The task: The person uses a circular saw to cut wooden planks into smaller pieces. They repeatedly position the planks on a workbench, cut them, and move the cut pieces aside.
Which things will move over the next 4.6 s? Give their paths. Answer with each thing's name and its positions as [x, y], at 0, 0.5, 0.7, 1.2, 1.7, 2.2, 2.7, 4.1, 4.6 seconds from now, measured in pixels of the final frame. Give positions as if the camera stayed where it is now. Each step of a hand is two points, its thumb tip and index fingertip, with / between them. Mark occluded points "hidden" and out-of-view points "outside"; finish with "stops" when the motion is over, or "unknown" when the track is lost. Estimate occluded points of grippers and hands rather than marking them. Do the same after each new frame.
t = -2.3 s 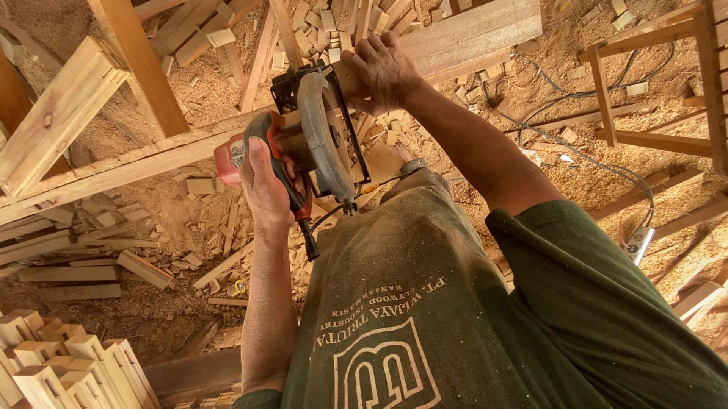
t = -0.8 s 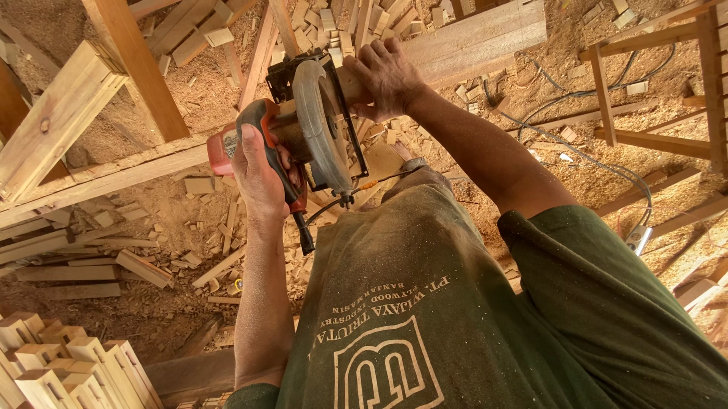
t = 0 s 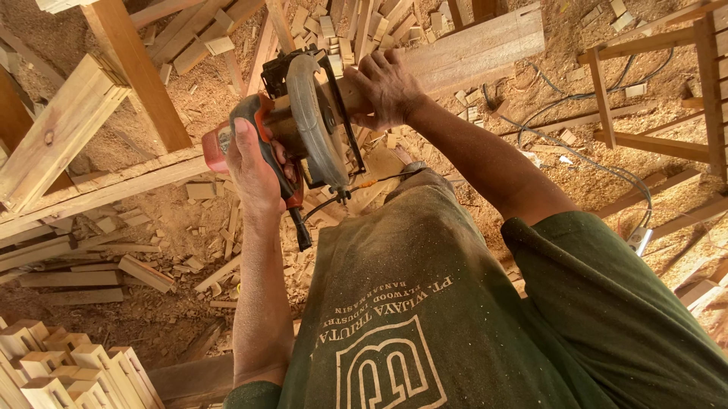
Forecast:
red and grey circular saw: [289, 131] [287, 126] [284, 121] [265, 81] [257, 156] [262, 212] [290, 199] [315, 183] [311, 180]
left hand: [235, 122]/[264, 115] [232, 117]/[262, 107] [229, 112]/[261, 107] [199, 53]/[235, 80] [199, 143]/[227, 139] [210, 216]/[232, 192] [245, 203]/[271, 184] [274, 189]/[289, 163] [271, 184]/[283, 157]
right hand: [357, 120]/[345, 72] [358, 123]/[346, 74] [357, 122]/[347, 75] [357, 123]/[347, 71] [375, 130]/[352, 78] [384, 104]/[382, 70] [351, 102]/[351, 77] [361, 126]/[353, 81] [363, 127]/[353, 81]

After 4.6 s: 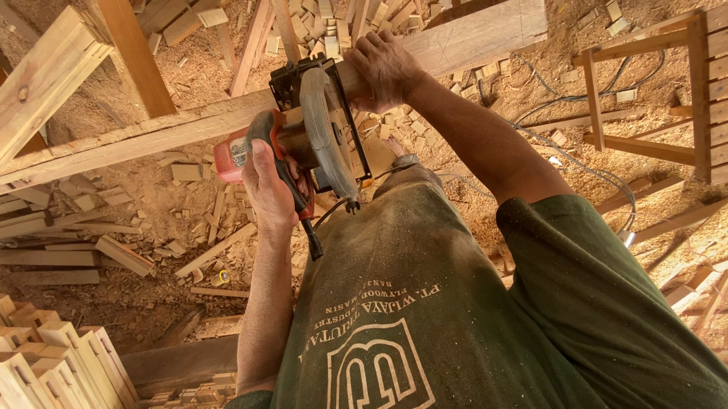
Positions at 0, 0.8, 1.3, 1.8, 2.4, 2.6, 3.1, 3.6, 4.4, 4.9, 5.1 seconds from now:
red and grey circular saw: [299, 145] [292, 122] [285, 103] [276, 83] [247, 46] [240, 109] [237, 174] [240, 187] [276, 169] [287, 148] [287, 138]
pale pinkish wooden plank: [432, 51] [433, 51] [434, 53] [431, 53] [425, 54] [426, 58] [474, 21] [422, 51] [420, 41] [427, 41] [429, 40]
left hand: [257, 144]/[271, 121] [245, 118]/[270, 108] [236, 97]/[262, 90] [222, 72]/[248, 64] [181, 30]/[222, 52] [173, 114]/[207, 96] [166, 192]/[184, 164] [179, 205]/[197, 176] [228, 177]/[247, 149] [241, 147]/[258, 123] [241, 138]/[261, 116]
right hand: [356, 104]/[349, 55] [354, 106]/[350, 59] [354, 107]/[350, 59] [353, 107]/[350, 60] [351, 105]/[348, 58] [378, 105]/[365, 42] outside [435, 49]/[424, 70] [398, 84]/[393, 21] [350, 89]/[344, 34] [352, 89]/[344, 35]

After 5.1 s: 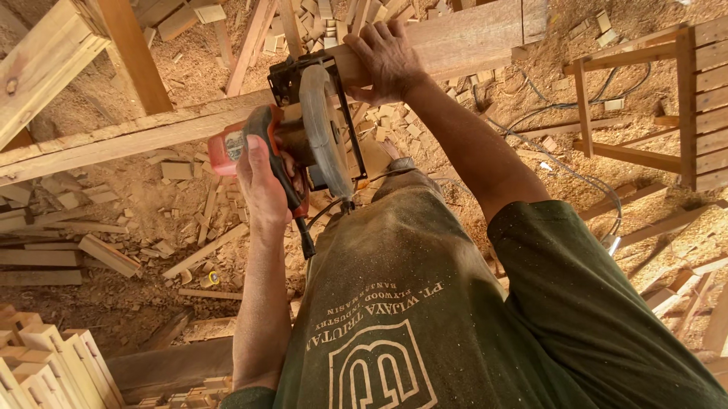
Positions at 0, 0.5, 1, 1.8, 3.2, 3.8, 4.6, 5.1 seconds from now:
red and grey circular saw: [293, 139] [294, 132] [295, 131] [294, 122] [288, 97] [285, 84] [269, 35] [249, 102]
pale pinkish wooden plank: [432, 45] [435, 49] [434, 47] [436, 50] [435, 49] [435, 49] [436, 48] [434, 62]
left hand: [249, 138]/[267, 116] [248, 131]/[273, 123] [251, 131]/[276, 118] [248, 121]/[270, 106] [235, 92]/[264, 89] [229, 79]/[260, 71] [198, 1]/[236, 37] [174, 95]/[218, 92]
right hand: [354, 92]/[349, 38] [352, 91]/[348, 38] [351, 92]/[348, 38] [351, 91]/[348, 38] [350, 93]/[348, 38] [351, 92]/[348, 38] [349, 95]/[349, 39] [388, 98]/[356, 62]

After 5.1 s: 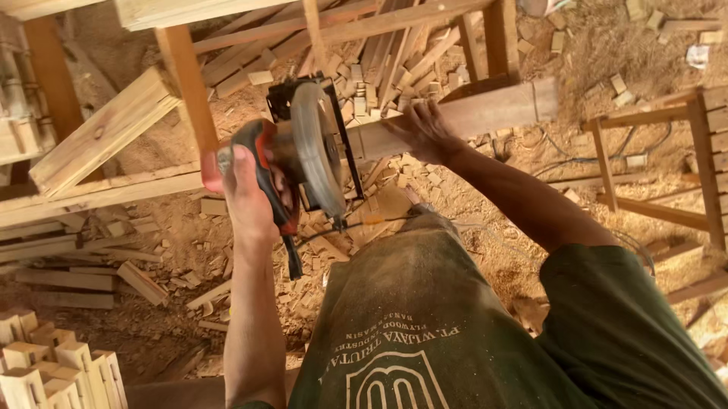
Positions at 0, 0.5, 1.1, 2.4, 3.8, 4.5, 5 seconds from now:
red and grey circular saw: [290, 153] [299, 195] [338, 194] [332, 180] [314, 125] [279, 194] [281, 212]
pale pinkish wooden plank: [449, 120] [445, 113] [455, 108] [458, 107] [459, 107] [441, 114] [323, 25]
left hand: [234, 147]/[266, 145] [254, 196]/[273, 174] [299, 189]/[313, 171] [295, 177]/[307, 169] [266, 111]/[291, 116] [231, 184]/[242, 182] [247, 214]/[270, 212]
right hand: [407, 149]/[380, 120] [381, 125]/[393, 117] [384, 153]/[374, 110] [384, 150]/[375, 109] [380, 155]/[376, 112] [437, 145]/[430, 95] [336, 58]/outside

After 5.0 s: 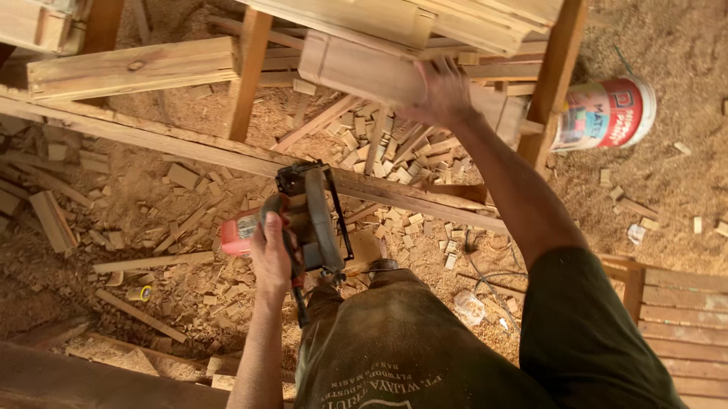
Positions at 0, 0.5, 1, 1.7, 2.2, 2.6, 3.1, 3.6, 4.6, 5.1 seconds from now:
red and grey circular saw: [296, 225] [294, 218] [292, 219] [286, 222] [295, 223] [299, 225] [357, 231] [375, 230] [376, 219] [379, 214]
pale pinkish wooden plank: [412, 87] [335, 18] [351, 13] [351, 13] hidden hidden hidden hidden hidden hidden
yellowish wooden plank with a knot: [134, 68] [134, 68] [134, 68] [173, 89] [443, 174] [465, 195] [479, 193] stops
left hand: [268, 215]/[281, 219] [275, 219]/[291, 230] [283, 223]/[296, 220] [280, 222]/[292, 215] [269, 216]/[278, 206] [266, 213]/[271, 202] [324, 229]/[336, 209] [349, 218]/[346, 201] [351, 205]/[347, 189] [357, 201]/[352, 188]
right hand: [399, 114]/[413, 62] [331, 42]/outside [259, 73]/[242, 8] [253, 116]/[262, 92] [492, 245]/[505, 204] [472, 221]/[485, 176] [411, 211]/[423, 166] [409, 207]/[423, 168] stops

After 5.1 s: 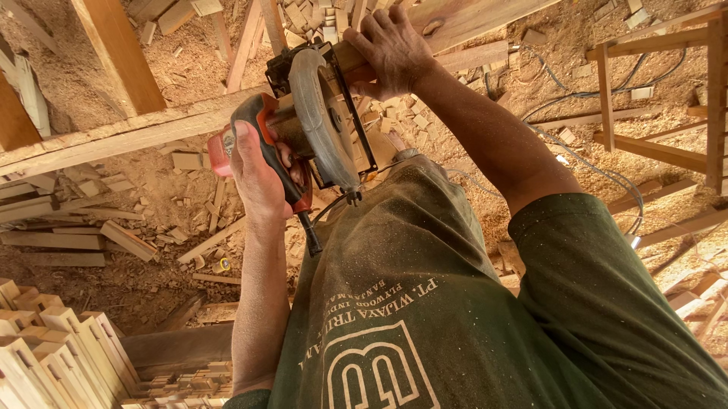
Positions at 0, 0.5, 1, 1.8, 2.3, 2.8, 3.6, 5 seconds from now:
red and grey circular saw: [291, 125] [288, 119] [284, 111] [273, 89] [262, 64] [241, 82] [297, 145] [302, 125]
yellowish wooden plank with a knot: [438, 25] [437, 26] [438, 26] [439, 27] [440, 27] [444, 41] [452, 18] [444, 20]
left hand: [238, 127]/[252, 109] [235, 122]/[242, 104] [227, 108]/[237, 93] [211, 85]/[241, 67] [191, 44]/[234, 60] [156, 72]/[211, 82] [244, 149]/[260, 120] [255, 131]/[272, 105]
right hand: [358, 89]/[348, 33] [358, 88]/[347, 33] [357, 90]/[346, 33] [357, 89]/[348, 33] [354, 91]/[349, 32] [386, 100]/[355, 54] [361, 77]/[348, 30] [363, 83]/[353, 30]

